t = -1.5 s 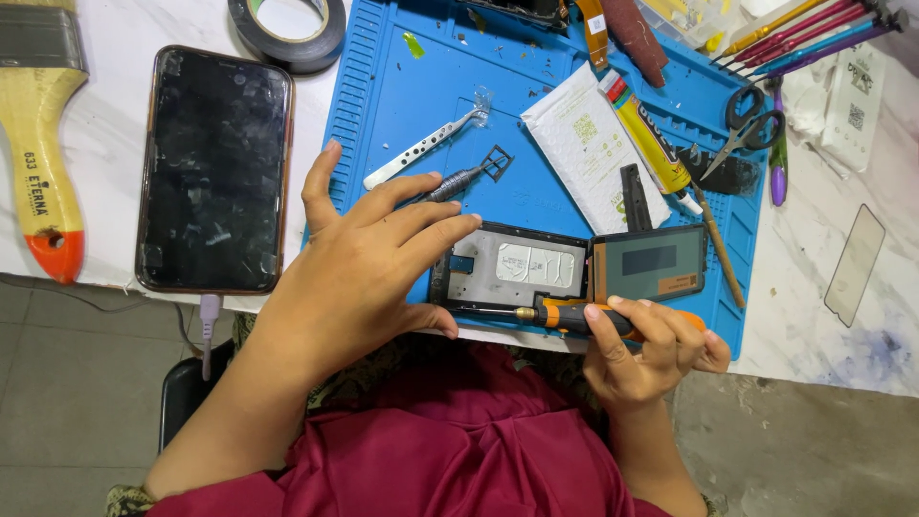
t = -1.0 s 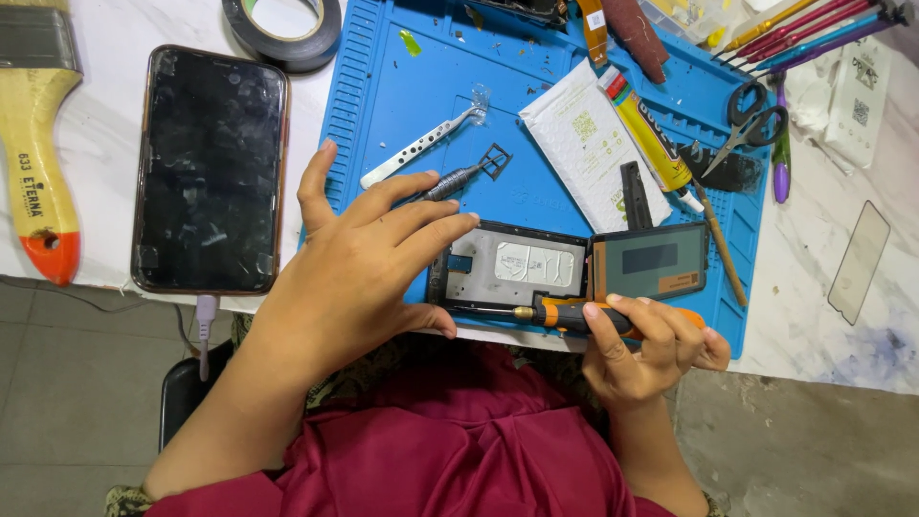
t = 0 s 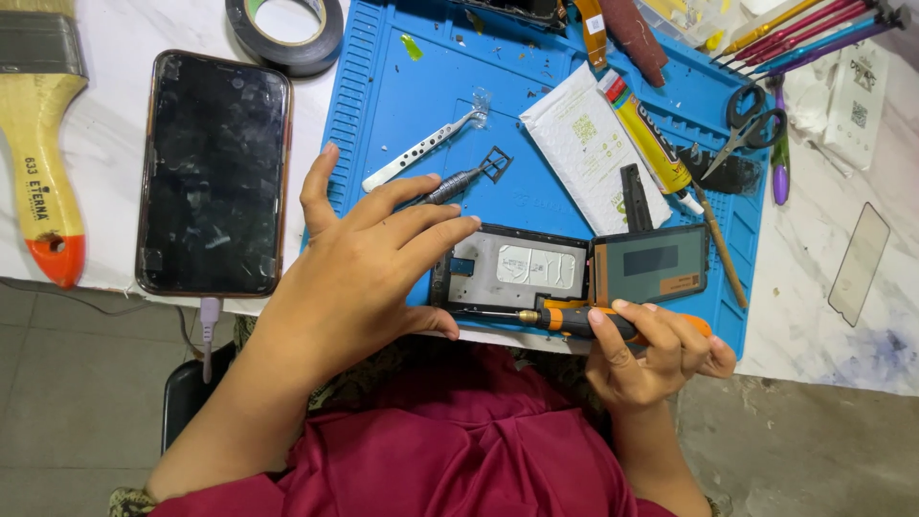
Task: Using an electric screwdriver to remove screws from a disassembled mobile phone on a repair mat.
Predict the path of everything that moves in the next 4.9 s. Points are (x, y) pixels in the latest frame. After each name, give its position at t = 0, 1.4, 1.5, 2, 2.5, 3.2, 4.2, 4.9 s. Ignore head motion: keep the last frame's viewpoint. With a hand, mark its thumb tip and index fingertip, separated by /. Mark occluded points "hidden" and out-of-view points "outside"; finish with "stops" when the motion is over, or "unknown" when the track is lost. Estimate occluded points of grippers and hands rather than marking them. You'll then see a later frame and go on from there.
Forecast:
left hand: (457, 340)/(467, 225) (455, 337)/(472, 224) (453, 339)/(470, 225) (457, 338)/(469, 227) (456, 340)/(470, 225) (453, 338)/(468, 230) (446, 334)/(474, 219) (440, 318)/(478, 221)

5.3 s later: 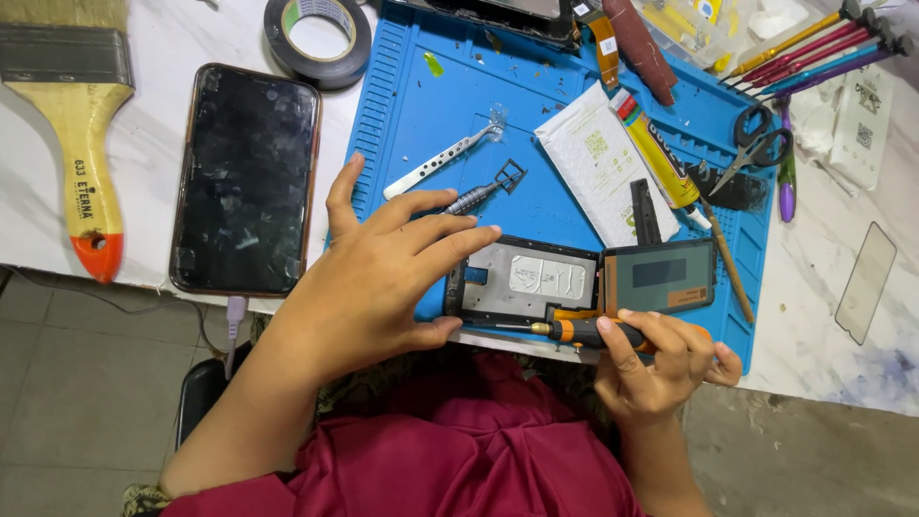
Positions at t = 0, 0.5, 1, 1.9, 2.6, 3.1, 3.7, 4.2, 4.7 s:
right hand: (630, 325)/(601, 316) (639, 336)/(596, 317) (641, 337)/(600, 322) (633, 348)/(600, 327) (628, 337)/(602, 323) (643, 335)/(610, 317) (632, 333)/(599, 318) stops

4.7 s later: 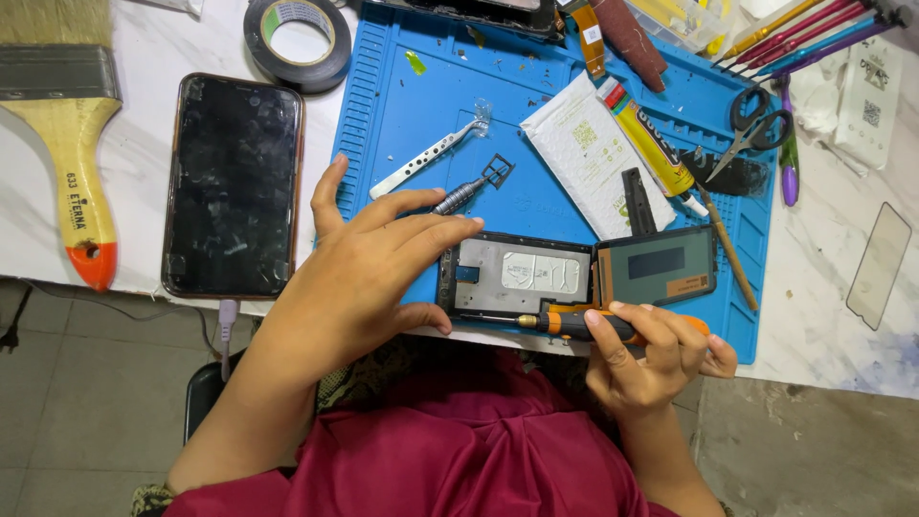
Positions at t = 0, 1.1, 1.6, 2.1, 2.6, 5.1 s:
orange and black electric screwdriver: (590, 326) (592, 327) (587, 325) (587, 329) (591, 320) (616, 332)
left hand: (446, 336)/(473, 228) (444, 334)/(471, 227) (446, 336)/(470, 228) (444, 338)/(466, 232) (445, 338)/(468, 232) outside
right hand: (621, 326)/(588, 310) (629, 329)/(592, 311) (620, 321)/(586, 310) (613, 326)/(581, 320) (614, 323)/(588, 308) (642, 325)/(619, 318)

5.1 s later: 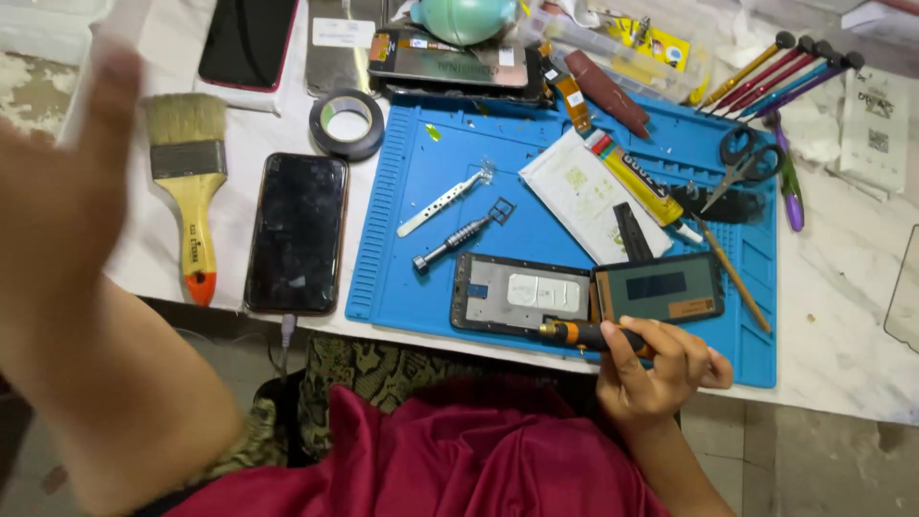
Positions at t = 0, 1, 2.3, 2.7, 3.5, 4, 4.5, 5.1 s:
orange and black electric screwdriver: (603, 337) (587, 329) (573, 330) (577, 330) (583, 332) (620, 327) (586, 332) (582, 334)
left hand: (133, 65)/(52, 182) (448, 331)/(470, 228) (447, 320)/(464, 229) (447, 319)/(464, 227) (437, 318)/(462, 222) stops
right hand: (629, 332)/(602, 324) (617, 338)/(581, 312) (604, 341)/(568, 315) (606, 337)/(572, 317) (612, 343)/(578, 321) (635, 331)/(618, 305) (617, 345)/(579, 319) (611, 343)/(575, 323)

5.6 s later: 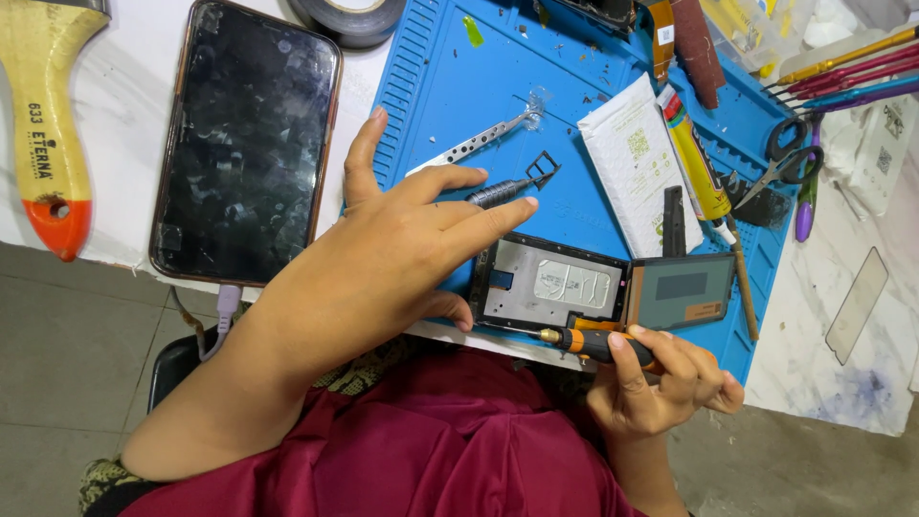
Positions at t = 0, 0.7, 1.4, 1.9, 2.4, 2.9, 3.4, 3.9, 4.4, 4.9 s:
orange and black electric screwdriver: (613, 346) (614, 346) (621, 342) (611, 343) (608, 345) (618, 348) (609, 343) (609, 344) (611, 344) (692, 380)
left hand: (469, 324)/(528, 210) (465, 322)/(527, 210) (468, 325)/(524, 212) (451, 310)/(522, 211) (456, 309)/(524, 210) (454, 307)/(524, 211) (455, 309)/(517, 212) (457, 310)/(519, 212) (453, 307)/(520, 215) (462, 314)/(521, 218)
right hand: (643, 362)/(609, 336) (642, 363)/(611, 332) (646, 351)/(624, 328) (642, 359)/(611, 330) (639, 359)/(607, 333) (636, 360)/(617, 332) (635, 355)/(607, 331) (632, 357)/(607, 331) (638, 357)/(611, 330) (680, 388)/(706, 353)

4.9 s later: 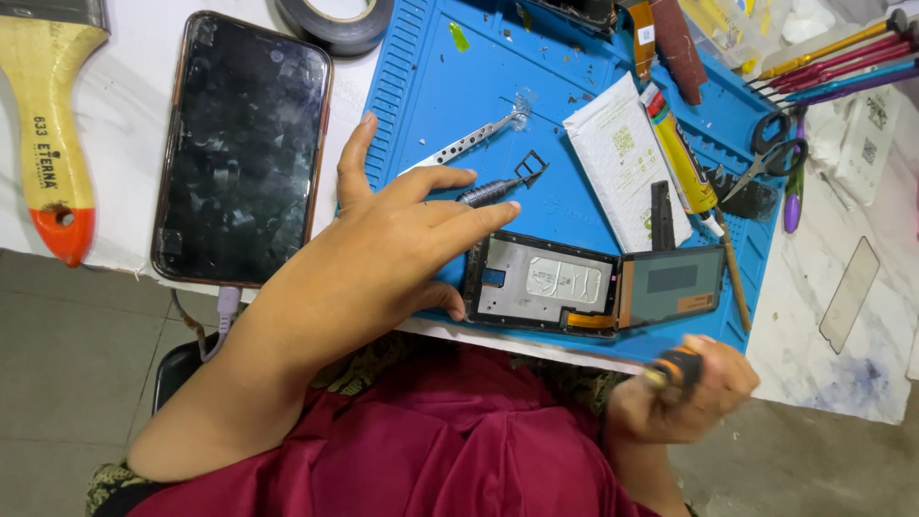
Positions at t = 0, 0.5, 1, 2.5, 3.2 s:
orange and black electric screwdriver: (684, 368) outside outside (821, 369) (794, 378)
small gray precision screwdriver: (487, 192) (487, 192) (487, 192) (457, 172) (456, 193)
left hand: (457, 309)/(510, 213) (457, 317)/(508, 228) (465, 350)/(523, 234) (430, 196)/(469, 150) (474, 218)/(488, 196)
right hand: (671, 376)/(697, 341) outside (845, 435)/outside (716, 415)/(845, 370) (701, 426)/(835, 376)

